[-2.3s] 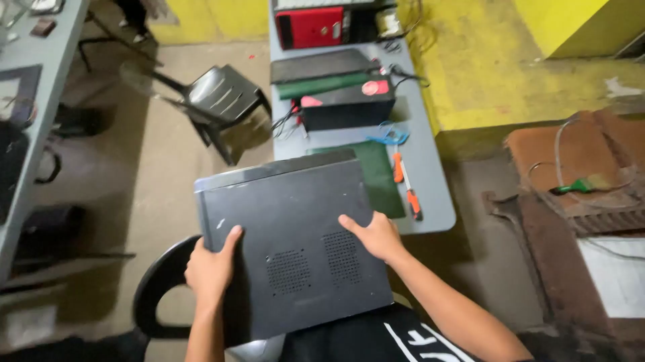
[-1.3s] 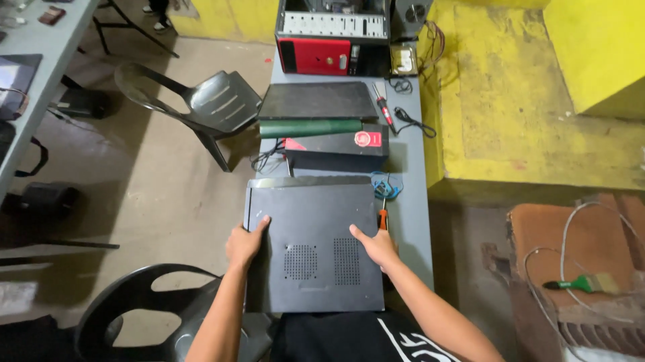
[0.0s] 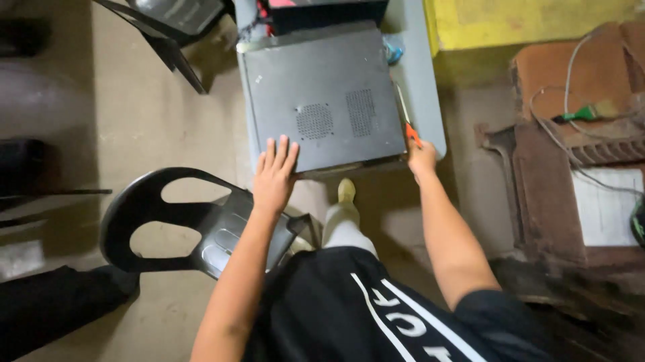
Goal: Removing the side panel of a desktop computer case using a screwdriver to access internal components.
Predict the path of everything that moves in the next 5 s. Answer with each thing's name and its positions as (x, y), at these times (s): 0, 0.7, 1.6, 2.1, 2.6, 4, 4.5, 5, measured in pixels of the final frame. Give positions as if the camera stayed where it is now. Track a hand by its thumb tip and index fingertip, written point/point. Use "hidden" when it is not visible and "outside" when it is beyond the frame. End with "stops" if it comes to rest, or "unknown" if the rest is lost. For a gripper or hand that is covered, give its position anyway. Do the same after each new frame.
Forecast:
orange and black screwdriver: (409, 127) (350, 250) (319, 233) (317, 233) (319, 237) stops
left hand: (297, 177)/(297, 144) (293, 182)/(289, 172) (307, 191)/(309, 187) (305, 190)/(312, 185) (312, 197)/(318, 197) (311, 190)/(319, 187) (314, 187)/(319, 187) (306, 168)/(309, 173)
right hand: (410, 140)/(408, 142) (358, 259)/(350, 260) (325, 249)/(323, 247) (322, 250)/(321, 246) (329, 251)/(319, 247) (328, 250)/(312, 244) (329, 250)/(316, 241) (322, 249)/(320, 240)

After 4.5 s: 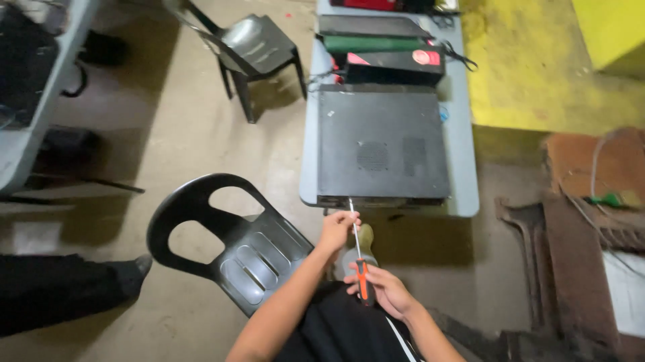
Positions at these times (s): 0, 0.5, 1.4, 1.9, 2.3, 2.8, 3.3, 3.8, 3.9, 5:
orange and black screwdriver: (360, 261) (359, 260) (361, 256) (360, 254) (360, 255) (371, 258) (374, 257) (376, 258) (377, 258) (371, 257)
left hand: (355, 215)/(359, 216) (353, 195)/(354, 201) (349, 194)/(354, 197) (348, 193)/(353, 196) (348, 194)/(353, 196) (348, 198)/(352, 198) (349, 197)/(353, 198) (350, 199)/(353, 199) (349, 198)/(356, 198) (345, 194)/(349, 201)
right hand: (365, 273)/(351, 265) (356, 273)/(353, 265) (360, 279)/(357, 265) (361, 280)/(355, 269) (369, 272)/(355, 268) (376, 278)/(369, 273) (379, 278)/(372, 270) (381, 278)/(374, 270) (381, 279)/(375, 271) (375, 278)/(369, 270)

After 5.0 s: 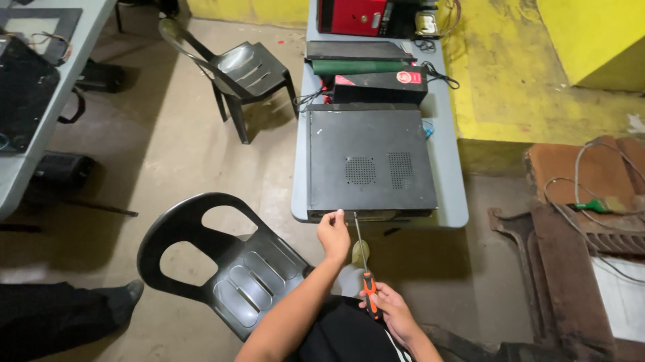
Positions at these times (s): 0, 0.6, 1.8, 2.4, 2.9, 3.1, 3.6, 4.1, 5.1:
orange and black screwdriver: (367, 274) (369, 271) (362, 269) (362, 267) (371, 270) (404, 275) (454, 209) (460, 202) (463, 209)
right hand: (371, 294)/(365, 287) (375, 293)/(368, 284) (365, 291)/(362, 281) (366, 289)/(362, 281) (375, 293)/(372, 282) (408, 297)/(403, 286) (454, 224)/(448, 218) (462, 216)/(456, 213) (468, 223)/(461, 220)

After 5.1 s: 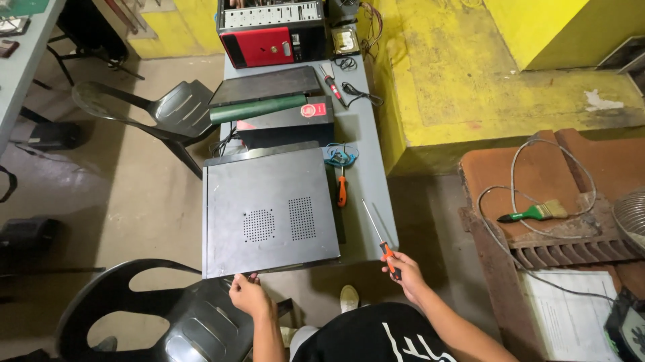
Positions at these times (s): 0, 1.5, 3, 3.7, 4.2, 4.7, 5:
orange and black screwdriver: (384, 243) (379, 246) (373, 242) (373, 242) (367, 228) (355, 218) (348, 219)
left hand: (236, 277)/(240, 276) (232, 280)/(242, 279) (235, 278)/(237, 279) (234, 277)/(244, 275) (235, 276)/(239, 279) (238, 280)/(233, 284) (250, 275)/(247, 273)
right hand: (388, 259)/(384, 255) (383, 260)/(378, 256) (376, 253)/(374, 251) (375, 252)/(374, 250) (365, 246)/(372, 238) (354, 240)/(359, 225) (354, 234)/(360, 225)

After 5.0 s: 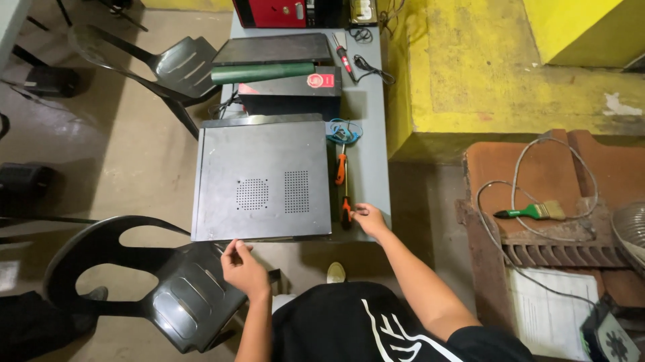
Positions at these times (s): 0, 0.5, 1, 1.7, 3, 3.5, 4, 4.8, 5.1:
dark vented side panel: (264, 181) (264, 181) (264, 181) (264, 181) (259, 178) (263, 172) (483, 233) (561, 313) (579, 320)
left hand: (239, 243)/(236, 241) (312, 228)/(314, 225) (346, 235)/(350, 235) (328, 271)/(329, 271) (223, 242)/(212, 223) unknown
right hand: (348, 214)/(355, 206) (338, 223)/(333, 218) (356, 233)/(349, 227) (354, 210)/(352, 208) (315, 211)/(327, 211) (310, 205)/(318, 203) (456, 321)/(473, 304) (519, 354)/(552, 360) outside

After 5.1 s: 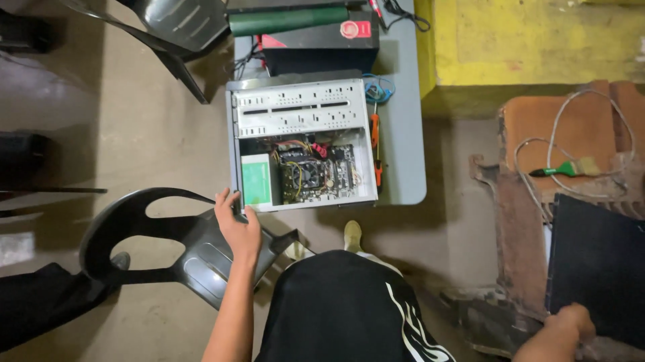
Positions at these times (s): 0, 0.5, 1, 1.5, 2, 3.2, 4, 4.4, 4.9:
desktop computer case: (302, 143) (297, 139) (287, 140) stops
left hand: (244, 207)/(238, 194) (252, 174)/(236, 163) stops
right hand: (553, 324)/(577, 317) (520, 222)/(530, 212) (346, 158)/(348, 162) (352, 166)/(354, 167) (349, 168)/(352, 170) (328, 184)/(330, 185) (332, 187)/(334, 188) (332, 187)/(332, 188) (345, 182)/(331, 187)

